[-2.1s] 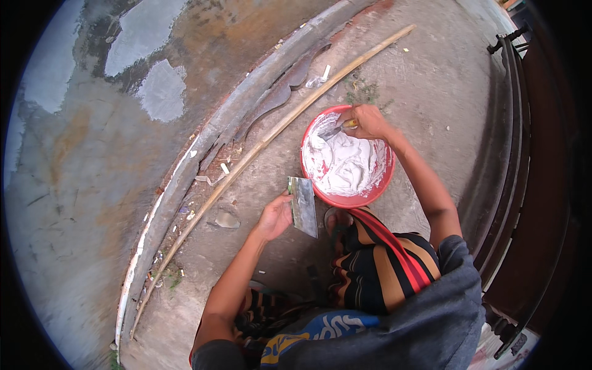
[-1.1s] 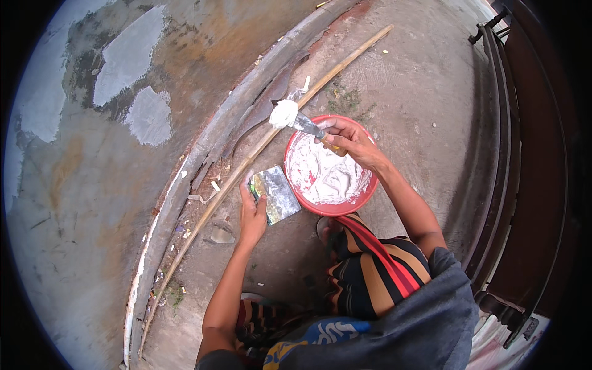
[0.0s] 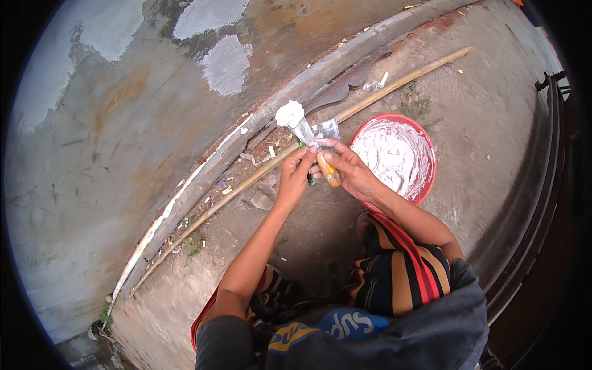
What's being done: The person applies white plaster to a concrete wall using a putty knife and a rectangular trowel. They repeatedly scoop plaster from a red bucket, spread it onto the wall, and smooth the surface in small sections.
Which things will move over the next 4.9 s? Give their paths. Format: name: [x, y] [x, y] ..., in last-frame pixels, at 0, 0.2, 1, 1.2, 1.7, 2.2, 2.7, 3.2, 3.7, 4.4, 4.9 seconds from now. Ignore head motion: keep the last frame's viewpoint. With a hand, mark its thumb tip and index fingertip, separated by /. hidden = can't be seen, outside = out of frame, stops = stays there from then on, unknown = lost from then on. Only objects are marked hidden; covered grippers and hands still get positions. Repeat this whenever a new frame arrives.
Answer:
putty knife with yellow wooden handle: [313, 147] [303, 149] [208, 171] [206, 187] [195, 197] [163, 212] [184, 210] [193, 213] [187, 222] stops
rectangular metal trowel with green edge: [320, 143] [308, 143] [217, 181] [216, 195] [209, 195] [223, 146] [218, 192] [235, 215] [211, 194] stops
left hand: [312, 148]/[322, 148] [301, 150]/[311, 152] [202, 173]/[224, 166] [200, 192]/[220, 182] [189, 199]/[205, 189] [158, 214]/[174, 209] [203, 206]/[189, 205] [207, 219]/[200, 209] [185, 225]/[197, 224] stops
right hand: [327, 153]/[314, 142] [315, 158]/[304, 146] [319, 172]/[306, 165] [302, 162]/[290, 155] [221, 187]/[216, 182] [221, 150]/[221, 142] [223, 187]/[224, 177] [247, 206]/[239, 197] [209, 191]/[211, 183] [213, 195]/[212, 188] [214, 191]/[215, 189]

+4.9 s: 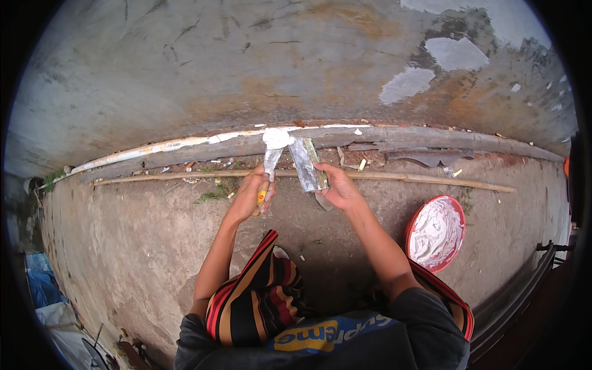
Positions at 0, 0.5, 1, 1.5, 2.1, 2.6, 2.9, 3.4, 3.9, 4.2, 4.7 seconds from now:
putty knife with yellow wooden handle: [268, 173] [273, 175] [272, 180] [238, 176] [211, 183] [210, 184] [217, 173] [204, 180] [199, 174] [197, 181] [209, 177]
rectangular metal trowel with green edge: [308, 165] [313, 150] [300, 164] [340, 132] [328, 93] [289, 78] [346, 94] [262, 75] [325, 94] [353, 82] [347, 83]
left hand: [263, 174]/[274, 176] [269, 173]/[278, 179] [271, 176]/[278, 184] [235, 174]/[243, 180] [207, 184]/[215, 186] [205, 185]/[214, 190] [212, 174]/[220, 180] [198, 180]/[207, 187] [194, 174]/[206, 179] [192, 183]/[204, 184] [205, 178]/[213, 185]
right hand: [315, 162]/[308, 159] [324, 158]/[324, 149] [326, 168]/[314, 162] [347, 141]/[344, 120] [316, 102]/[332, 91] [279, 91]/[299, 71] [328, 102]/[340, 96] [257, 94]/[272, 67] [327, 108]/[315, 90] [354, 97]/[334, 92] [359, 91]/[332, 87]

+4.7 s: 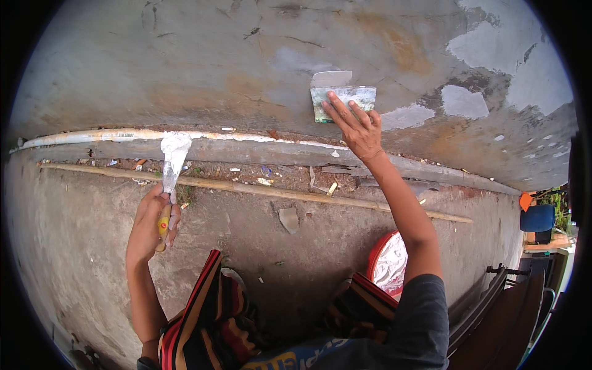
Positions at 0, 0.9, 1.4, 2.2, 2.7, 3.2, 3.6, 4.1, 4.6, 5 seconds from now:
putty knife with yellow wooden handle: [168, 191] [184, 189] [193, 186] [195, 191] [202, 183] [203, 184] [206, 187] [209, 186] [210, 187] [223, 182]
rectangular metal trowel with green edge: [342, 104] [329, 136] [340, 99] [309, 149] [470, 83] [384, 16] outside outside [407, 12] [384, 27]
left hand: [163, 194]/[172, 202] [179, 189]/[190, 193] [187, 189]/[200, 188] [190, 194]/[201, 197] [195, 188]/[206, 193] [198, 189]/[207, 194] [199, 191]/[209, 193] [204, 192]/[214, 195] [205, 192]/[216, 194] [217, 188]/[228, 191]
right hand: [352, 114]/[326, 104] [334, 146]/[311, 131] [342, 111]/[322, 100] [325, 159]/[312, 139] [459, 102]/[463, 81] [376, 45]/[367, 3] [464, 41]/outside [442, 31]/outside [421, 45]/outside [395, 57]/[363, 13]

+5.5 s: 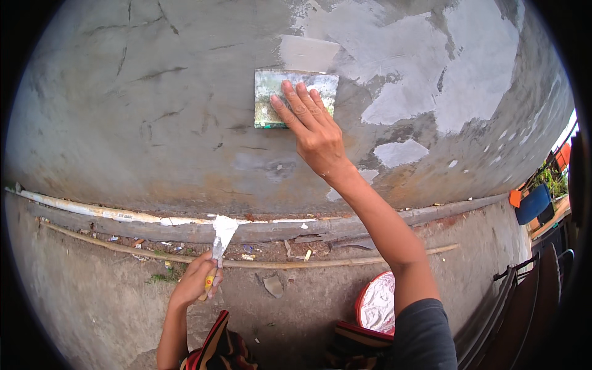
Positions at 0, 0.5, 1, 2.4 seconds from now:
rectangular metal trowel with green edge: [295, 99] [307, 61] [291, 32] [267, 38]
right hand: [305, 119]/[273, 99] [317, 95]/[286, 60] [303, 67]/[271, 26] [280, 79]/[265, 30]

